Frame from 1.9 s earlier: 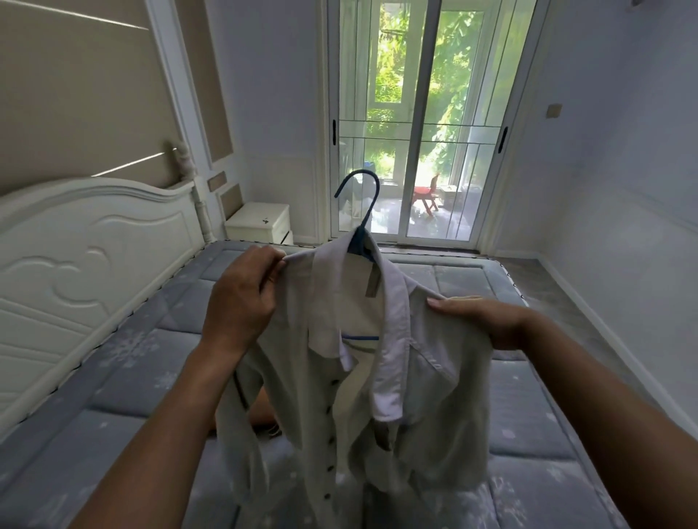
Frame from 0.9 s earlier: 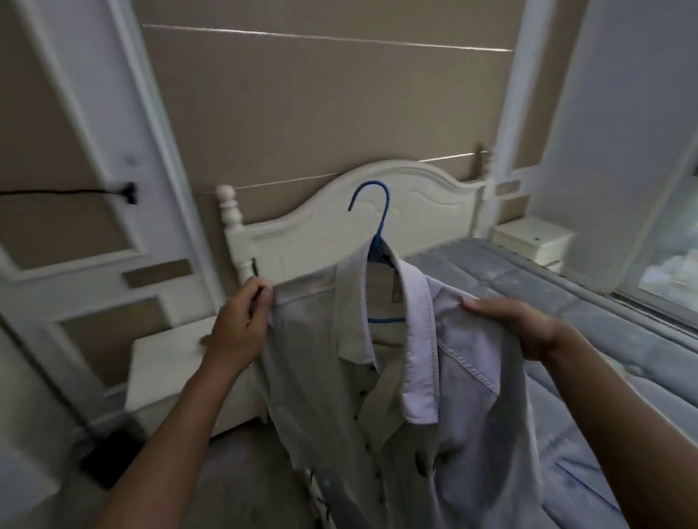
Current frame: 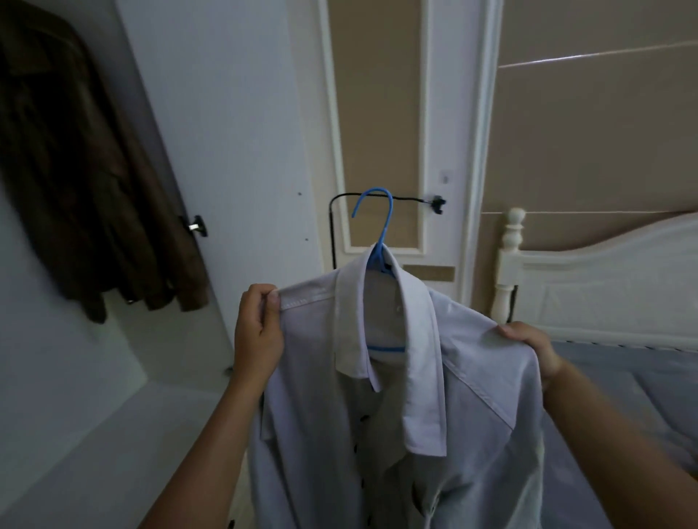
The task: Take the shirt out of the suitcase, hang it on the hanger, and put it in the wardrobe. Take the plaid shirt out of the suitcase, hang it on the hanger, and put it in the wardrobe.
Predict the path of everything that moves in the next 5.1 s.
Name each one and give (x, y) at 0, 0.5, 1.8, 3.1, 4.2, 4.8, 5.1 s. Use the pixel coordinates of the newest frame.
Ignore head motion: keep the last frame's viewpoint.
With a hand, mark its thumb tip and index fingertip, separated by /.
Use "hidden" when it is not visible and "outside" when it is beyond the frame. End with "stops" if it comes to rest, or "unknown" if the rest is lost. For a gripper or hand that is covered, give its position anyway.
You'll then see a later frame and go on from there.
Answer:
white collared shirt: (393, 414) (300, 343) (72, 163) outside (75, 159) (75, 159) hidden
blue hanger: (377, 255) (248, 224) outside outside outside hidden hidden
left hand: (273, 295)/(280, 299) (175, 288)/(168, 274) (15, 148)/outside outside outside outside unknown
right hand: (515, 353)/(481, 355) (356, 282)/(332, 299) (63, 106)/(40, 117) outside (81, 162)/(48, 178) outside outside

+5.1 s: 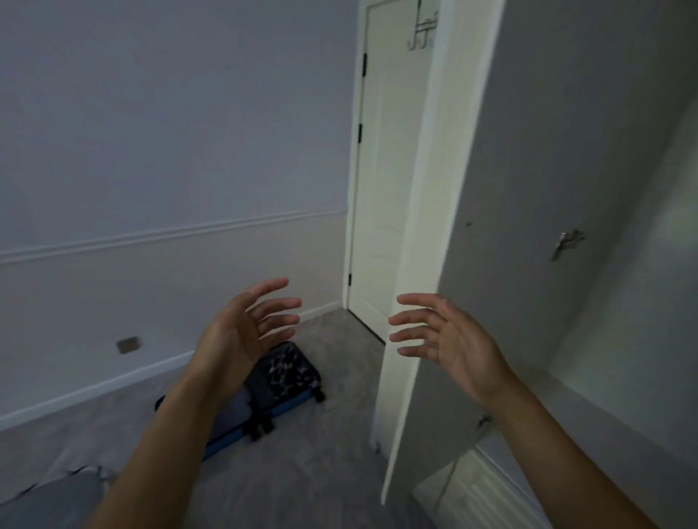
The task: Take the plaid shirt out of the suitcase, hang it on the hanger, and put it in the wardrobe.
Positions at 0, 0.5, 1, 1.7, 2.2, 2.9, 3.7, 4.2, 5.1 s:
left hand: (259, 290)/(289, 282) (180, 353)/(201, 350) (201, 307)/(213, 308) (222, 272)/(231, 273) (231, 288)/(238, 290) (267, 347)/(271, 348) (275, 379)/(279, 382) (272, 377)/(276, 389) (269, 356)/(279, 353)
right hand: (435, 298)/(402, 303) (322, 329)/(302, 340) (301, 296)/(286, 306) (295, 264)/(285, 273) (296, 282)/(289, 290) (307, 341)/(304, 348) (313, 380)/(311, 378) (287, 360)/(286, 360) (281, 360)/(280, 360)

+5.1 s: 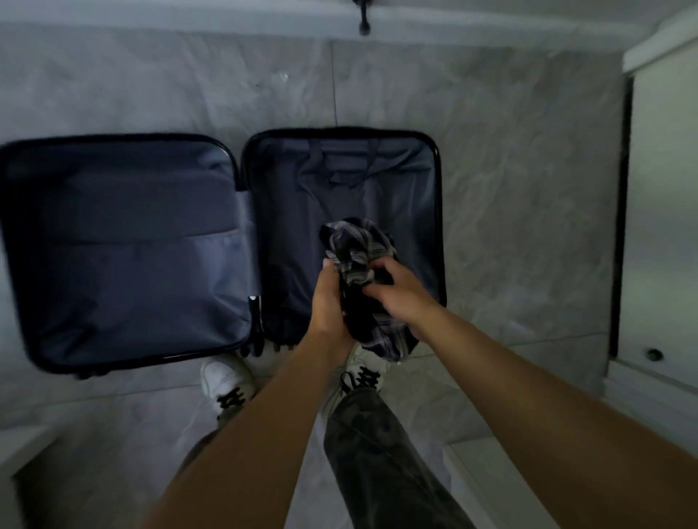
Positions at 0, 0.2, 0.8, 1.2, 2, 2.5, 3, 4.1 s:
black plaid shirt: (363, 286) (345, 302) hidden hidden hidden hidden hidden hidden
left hand: (332, 263)/(371, 267) (284, 279)/(339, 274) unknown
right hand: (364, 285)/(364, 269) (340, 307)/(340, 284) unknown

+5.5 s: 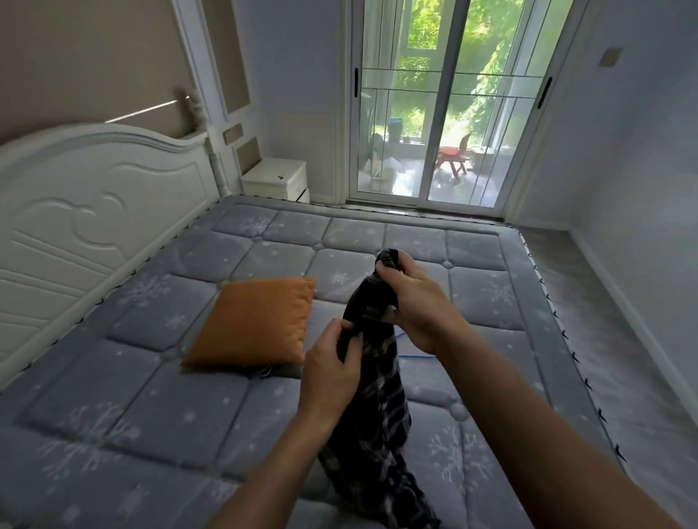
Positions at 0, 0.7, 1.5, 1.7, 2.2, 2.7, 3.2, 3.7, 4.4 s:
black plaid shirt: (371, 404) (409, 393) (418, 409) (413, 413) (397, 409) (396, 437) (387, 445) (390, 451) (390, 451)
blue hanger: (440, 348) (440, 348) (440, 348) (440, 348) (440, 348) (440, 348) (440, 348) (440, 348) (418, 339)
left hand: (363, 332)/(361, 331) (338, 255)/(332, 278) (350, 318)/(337, 323) (350, 319)/(334, 317) (319, 350)/(317, 340) (330, 401)/(322, 407) (336, 372)/(329, 384) (364, 358)/(363, 360) (378, 365)/(377, 362)
right hand: (376, 264)/(369, 265) (477, 312)/(465, 297) (500, 295)/(493, 274) (497, 301)/(500, 284) (482, 330)/(490, 326) (480, 382)/(486, 382) (456, 388)/(457, 396) (421, 408)/(433, 381) (421, 409)/(431, 382)

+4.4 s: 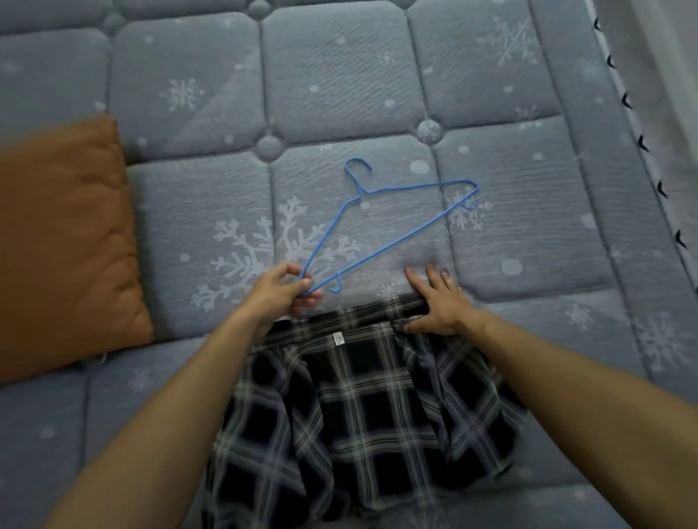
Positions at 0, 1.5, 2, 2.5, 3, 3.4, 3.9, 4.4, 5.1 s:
black plaid shirt: (365, 420) (356, 408) (347, 428) outside outside hidden hidden hidden hidden
blue hanger: (376, 216) (366, 403) (363, 461) outside hidden hidden hidden hidden hidden
left hand: (309, 282)/(305, 278) (246, 349)/(242, 353) (217, 363)/(215, 370) unknown
right hand: (402, 328)/(410, 268) (375, 443)/(391, 462) (390, 513)/outside outside unknown

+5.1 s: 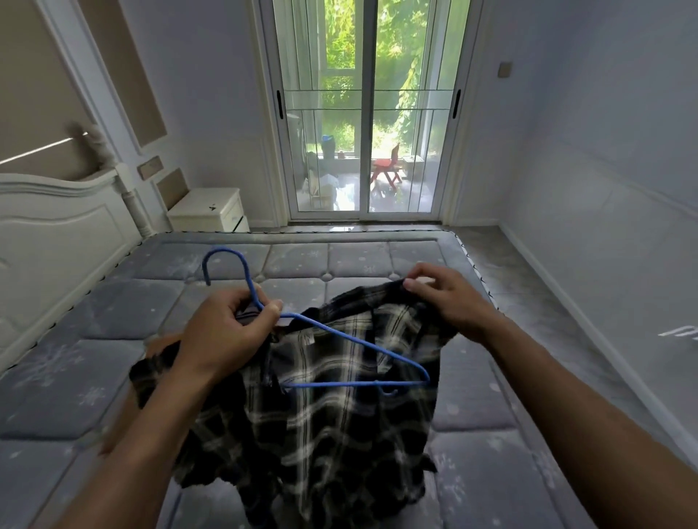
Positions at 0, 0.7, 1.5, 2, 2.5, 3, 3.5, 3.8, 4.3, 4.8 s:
black plaid shirt: (322, 409) (348, 396) (355, 339) (361, 337) (321, 353) (273, 456) outside hidden hidden hidden
blue hanger: (289, 338) (317, 299) (334, 233) (351, 198) (301, 209) (210, 280) outside hidden hidden hidden
left hand: (281, 300)/(270, 313) (337, 299)/(327, 309) (295, 205)/(297, 208) (291, 231)/(290, 213) (216, 247)/(224, 234) (19, 379)/(35, 383) unknown
right hand: (404, 283)/(406, 291) (355, 273)/(358, 283) (418, 252)/(424, 273) (428, 242)/(444, 262) (398, 270)/(385, 259) (359, 323)/(336, 314) outside/(68, 524) unknown

